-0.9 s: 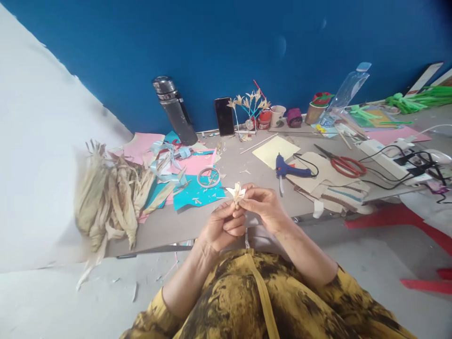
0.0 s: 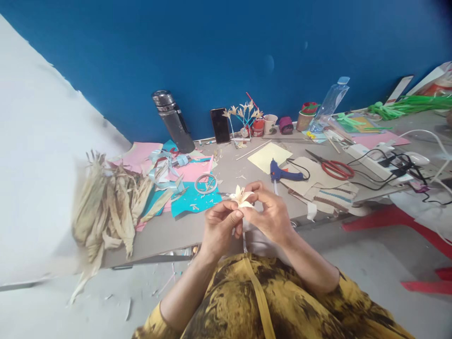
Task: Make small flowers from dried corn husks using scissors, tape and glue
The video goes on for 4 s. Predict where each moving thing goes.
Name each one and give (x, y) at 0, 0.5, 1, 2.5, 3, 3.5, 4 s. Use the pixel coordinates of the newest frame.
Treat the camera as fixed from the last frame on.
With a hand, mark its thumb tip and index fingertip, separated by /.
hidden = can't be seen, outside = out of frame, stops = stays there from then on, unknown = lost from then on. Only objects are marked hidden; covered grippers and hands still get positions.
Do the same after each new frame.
corn husk flower on thin wire stem: (241, 198) (246, 199) (240, 185) (224, 170) (231, 189) (234, 182) (201, 146)
left hand: (242, 212)/(237, 213) (246, 209)/(245, 220) (245, 195)/(244, 202) (234, 192)/(237, 191) (231, 202)/(234, 204) (237, 199)/(239, 195) (217, 167)/(218, 169)
right hand: (243, 207)/(247, 210) (245, 210)/(247, 212) (241, 192)/(244, 195) (240, 207)/(235, 206) (232, 205)/(228, 206) (236, 200)/(232, 203) (238, 192)/(235, 197)

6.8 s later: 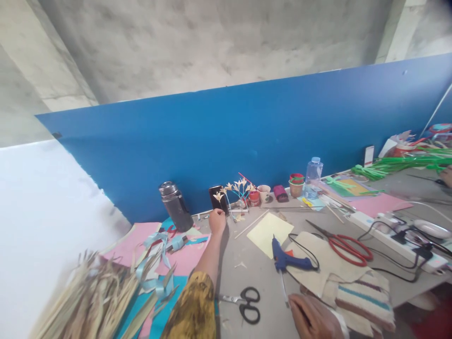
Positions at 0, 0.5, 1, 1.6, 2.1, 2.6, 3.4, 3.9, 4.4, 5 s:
white tape roll: (202, 279) (202, 279) (202, 279) (202, 279) (203, 279) (175, 262) (284, 221) (293, 220) (301, 219) (301, 219)
left hand: (224, 209)/(221, 208) (224, 214)/(226, 214) (225, 209)/(221, 207) (196, 217)/(198, 213) (199, 299)/(204, 288) (171, 281)/(173, 281) (213, 336)/outside (178, 330)/(186, 336) unknown

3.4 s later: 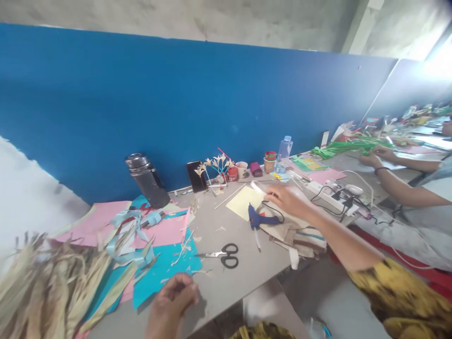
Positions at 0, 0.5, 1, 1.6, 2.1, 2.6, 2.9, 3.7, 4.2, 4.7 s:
white tape roll: (258, 189) (266, 188) (272, 188) stops
left hand: (198, 281)/(190, 287) (162, 286)/(170, 290) unknown

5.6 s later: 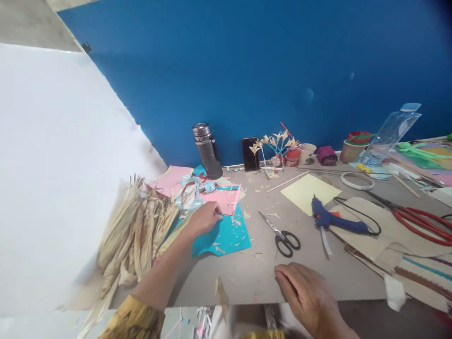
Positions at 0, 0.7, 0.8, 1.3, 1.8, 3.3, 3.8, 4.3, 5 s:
corn husk flower on white wrapped stem: (260, 144) (260, 144) (260, 144) (260, 144) (260, 144) (260, 144) (260, 144) (260, 144) (263, 133)
short thin wire: hidden (256, 209) (252, 215) (255, 207) (258, 215) (253, 198) (251, 197) (253, 199) (256, 210)
left hand: (219, 217)/(220, 217) (248, 197)/(243, 200) (250, 195)/(245, 199) (258, 208)/(254, 212) (250, 200)/(247, 206) (249, 211)/(251, 215) (248, 211)/(249, 214) (249, 212)/(250, 216) (244, 212)/(246, 210)
right hand: (283, 273)/(277, 276) (258, 230)/(256, 231) (253, 222)/(253, 228) (256, 215)/(256, 222) (261, 229)/(260, 239) (279, 173)/(282, 169) (267, 165)/(269, 161) (268, 155)/(269, 155) (264, 158)/(265, 160)

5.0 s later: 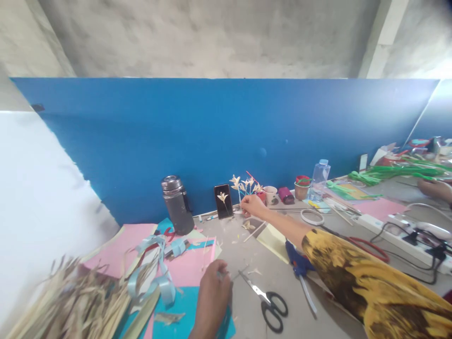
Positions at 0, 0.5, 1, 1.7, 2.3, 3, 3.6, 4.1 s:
corn husk flower on thin wire stem: (223, 198) (205, 217) (206, 217) (216, 219) (244, 240) (245, 244) (270, 278) (260, 267)
corn husk flower on white wrapped stem: (236, 183) (250, 179) (260, 191) (255, 206) (259, 214) (263, 226) (283, 247) (272, 240)
left hand: (226, 278)/(227, 274) (226, 214)/(221, 213) (225, 219)/(219, 217) (242, 242)/(242, 241) (255, 255)/(259, 257) (257, 255)/(262, 260) (257, 262)/(263, 258) (251, 260)/(257, 257)
right hand: (239, 206)/(241, 207) (255, 213)/(259, 216) (272, 230)/(274, 234) (255, 263)/(257, 269) (259, 268)/(258, 280) (260, 260)/(258, 263) (266, 266)/(257, 262) (261, 261)/(256, 263)

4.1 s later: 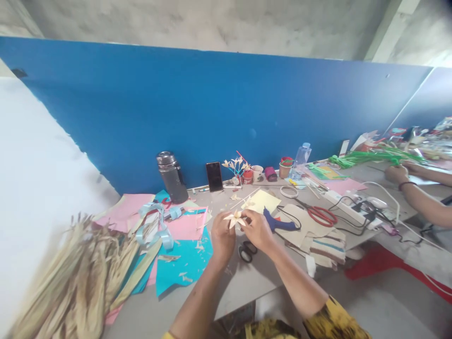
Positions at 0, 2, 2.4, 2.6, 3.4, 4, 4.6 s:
black-handled scissors: (245, 249) (245, 249) (245, 249) (245, 249) (242, 246) (245, 252) (251, 258)
left hand: (231, 219)/(236, 217) (232, 202)/(236, 201) (226, 201)/(228, 200) (225, 204)/(229, 200) (219, 226)/(226, 227) (214, 232)/(216, 233) (215, 236)/(214, 236)
right hand: (239, 219)/(236, 221) (288, 251)/(284, 251) (287, 251)/(284, 251) (287, 251)/(284, 252) (255, 255)/(252, 254) (253, 261)/(255, 259) (255, 267)/(253, 266)

